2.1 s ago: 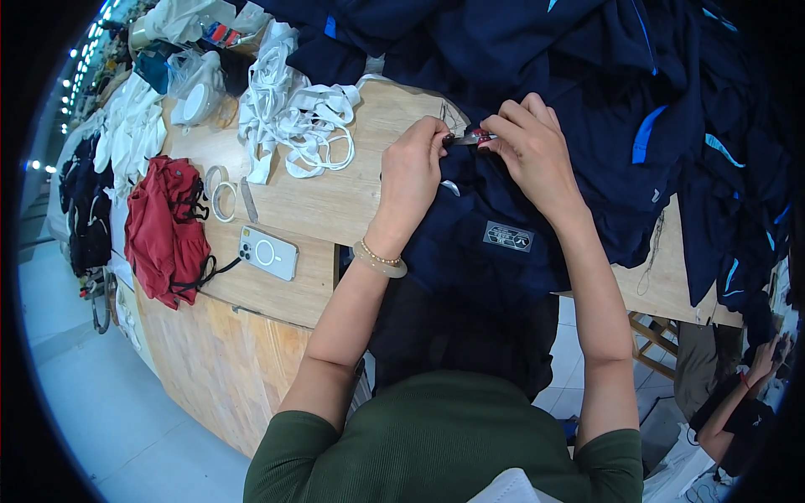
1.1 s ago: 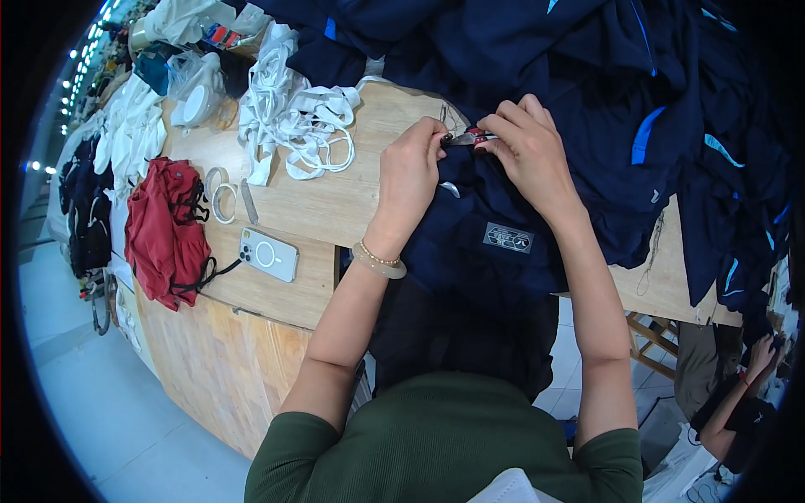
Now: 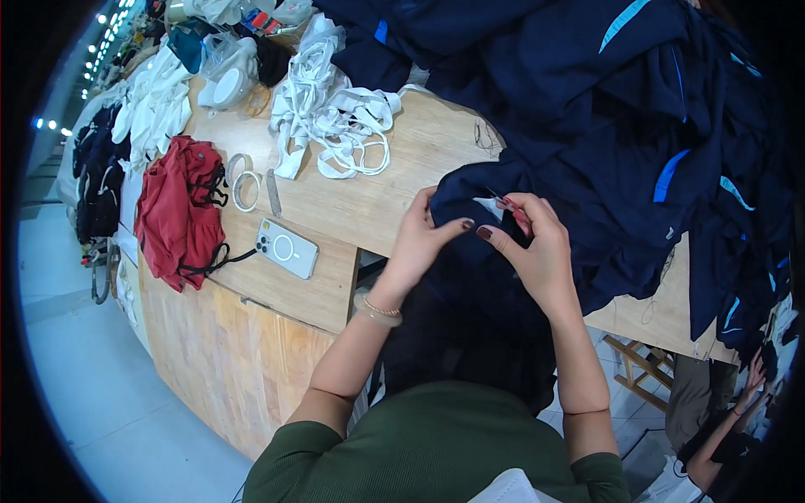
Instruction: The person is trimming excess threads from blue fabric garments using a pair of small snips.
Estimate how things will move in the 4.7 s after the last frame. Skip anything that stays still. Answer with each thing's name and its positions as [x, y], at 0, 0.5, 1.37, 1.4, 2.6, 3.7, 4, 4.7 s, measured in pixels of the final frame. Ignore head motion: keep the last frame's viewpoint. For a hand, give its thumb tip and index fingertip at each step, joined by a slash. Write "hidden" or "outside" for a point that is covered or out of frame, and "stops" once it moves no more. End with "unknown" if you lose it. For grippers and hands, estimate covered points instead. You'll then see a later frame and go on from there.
red-handled thread snips: [516, 213] [565, 176] [537, 179] [537, 180] [513, 172] [709, 266] [665, 310] [653, 274]
navy blue track pants: [491, 239] [510, 238] [494, 242] [494, 242] [495, 244] [516, 249] [516, 249] [538, 252]
left hand: [468, 218]/[453, 191] [472, 196]/[482, 187] [464, 173]/[471, 171] [468, 176]/[473, 172] [457, 162]/[461, 165] [359, 160]/[363, 151] [465, 177]/[471, 168] [592, 220]/[601, 221]
right hand: [486, 228]/[507, 206] [546, 184]/[535, 185] [522, 185]/[511, 190] [522, 185]/[510, 191] [519, 181]/[527, 166] [712, 269]/[699, 257] [664, 295]/[655, 297] [632, 258]/[623, 254]

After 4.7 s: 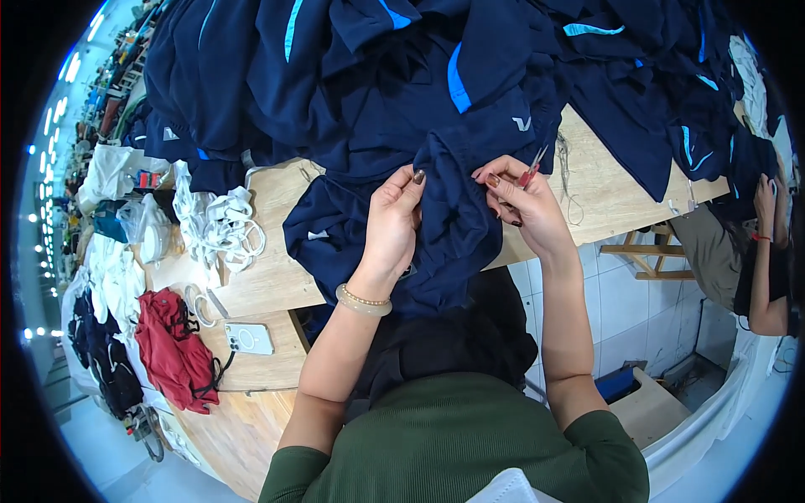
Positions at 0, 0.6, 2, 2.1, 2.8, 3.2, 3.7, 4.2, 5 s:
red-handled thread snips: [528, 175] [547, 156] [595, 154] [595, 153] [597, 145] [580, 149] [604, 159] [586, 181] [682, 62]
navy blue track pants: [434, 226] [426, 221] [408, 204] [409, 202] [407, 210] [398, 221] [401, 222] [408, 228] [292, 194]
left hand: [424, 175]/[437, 168] [345, 162]/[358, 149] [259, 221]/[264, 205] [261, 219]/[267, 203] [261, 231]/[270, 208] [254, 226]/[266, 210] [259, 261]/[252, 262] [267, 263]/[264, 267] [134, 247]/[137, 261]
right hand: [488, 178]/[479, 181] [511, 153]/[497, 134] [569, 136]/[570, 121] [570, 136]/[571, 121] [571, 134]/[565, 117] [556, 153]/[540, 124] [587, 173]/[595, 149] [578, 190]/[582, 184] [628, 57]/[640, 54]

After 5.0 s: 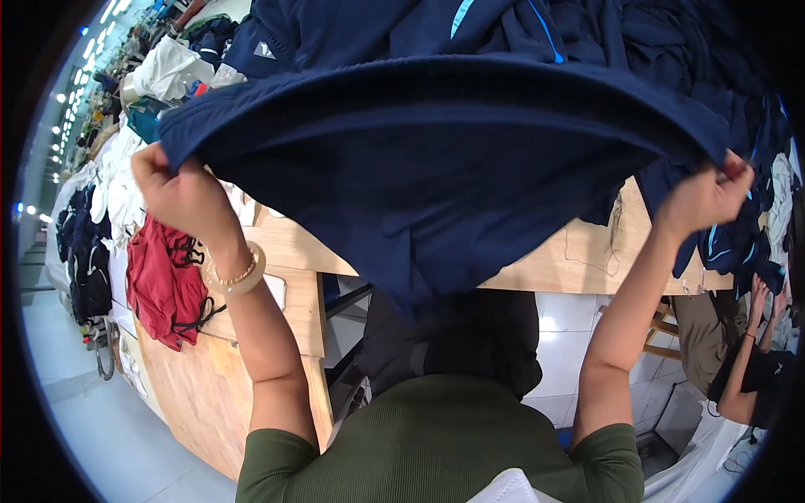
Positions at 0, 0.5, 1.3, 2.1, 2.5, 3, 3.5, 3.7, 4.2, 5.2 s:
red-handled thread snips: [736, 174] [595, 236] [479, 230] [492, 224] [503, 220] [532, 223] [498, 195] [481, 188] [474, 185] [478, 208]
navy blue track pants: [434, 157] [451, 199] [430, 196] [442, 194] [443, 192] [446, 208] [429, 219] [424, 220] stops
left hand: [190, 144]/[187, 159] [422, 274]/[444, 268] [441, 256]/[455, 247] [441, 230]/[454, 218] [438, 227]/[454, 219] [419, 198]/[427, 185] [407, 197]/[406, 192] [411, 192]/[410, 188] [416, 190]/[415, 183] [405, 193]/[420, 204]
right hand: [700, 156]/[709, 157] [582, 251]/[596, 244] [478, 218]/[475, 194] [489, 211]/[492, 200] [491, 207]/[495, 202] [510, 227]/[521, 206] [494, 208]/[501, 181] [477, 202]/[484, 175] [473, 198]/[476, 172] [468, 223]/[485, 193]

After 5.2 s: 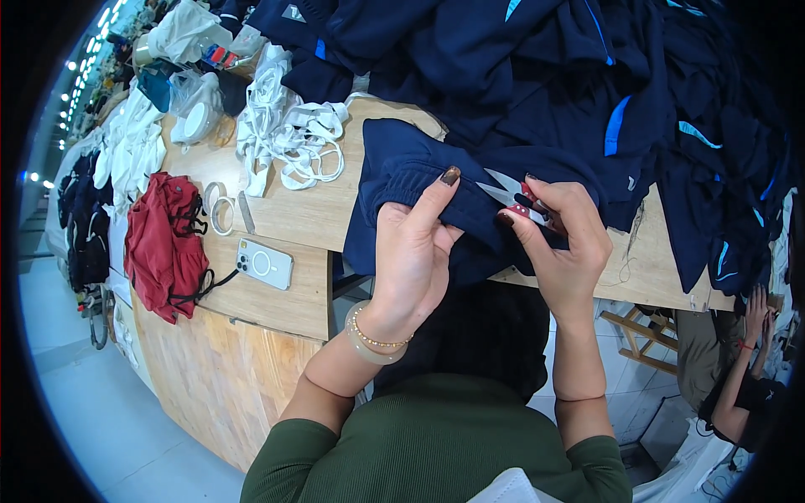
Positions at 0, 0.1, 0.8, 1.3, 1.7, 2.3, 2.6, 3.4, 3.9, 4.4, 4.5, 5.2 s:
red-handled thread snips: [522, 201] [522, 201] [554, 187] [535, 181] [527, 179] [567, 203] [517, 228] [508, 238] [541, 238] [573, 206] [558, 220] [592, 188]
navy blue track pants: [475, 207] [475, 208] [480, 202] [480, 202] [480, 202] [481, 200] [481, 191] [485, 188] [489, 194] [490, 196] [489, 196] [498, 196]
left hand: [450, 176]/[465, 189] [450, 176]/[465, 188] [444, 177]/[461, 187] [442, 178]/[462, 179] [444, 180]/[463, 189] [450, 182]/[461, 172] [456, 183]/[464, 185] [463, 193]/[472, 200] [460, 182]/[472, 179] [456, 183]/[473, 179] [455, 182]/[472, 179] [470, 189]/[486, 177]
right hand: [509, 215]/[532, 186] [508, 214]/[532, 186] [540, 196]/[557, 170] [526, 192]/[542, 167] [516, 193]/[532, 168] [525, 183]/[532, 165] [505, 192]/[512, 168] [503, 204]/[511, 176] [532, 196]/[544, 178] [540, 190]/[537, 160] [539, 192]/[534, 160] [570, 192]/[591, 177]

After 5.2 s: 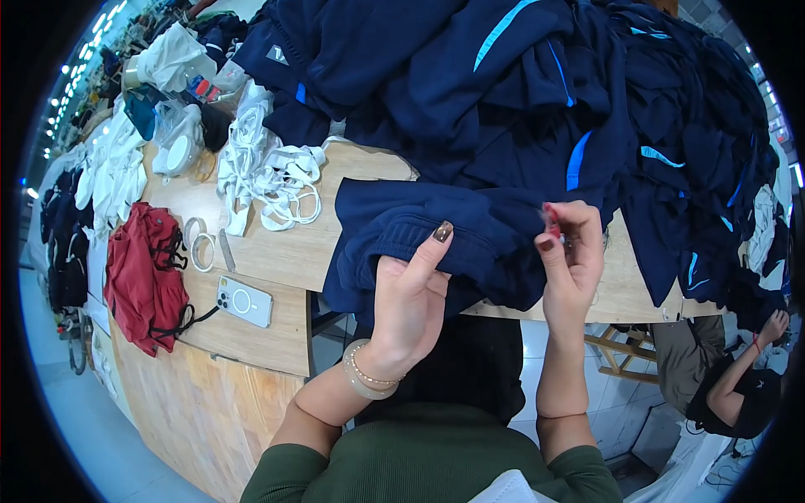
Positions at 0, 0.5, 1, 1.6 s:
red-handled thread snips: [552, 225] [528, 229] [534, 228] [524, 229]
right hand: [532, 230]/[551, 214] [511, 238]/[537, 229] stops

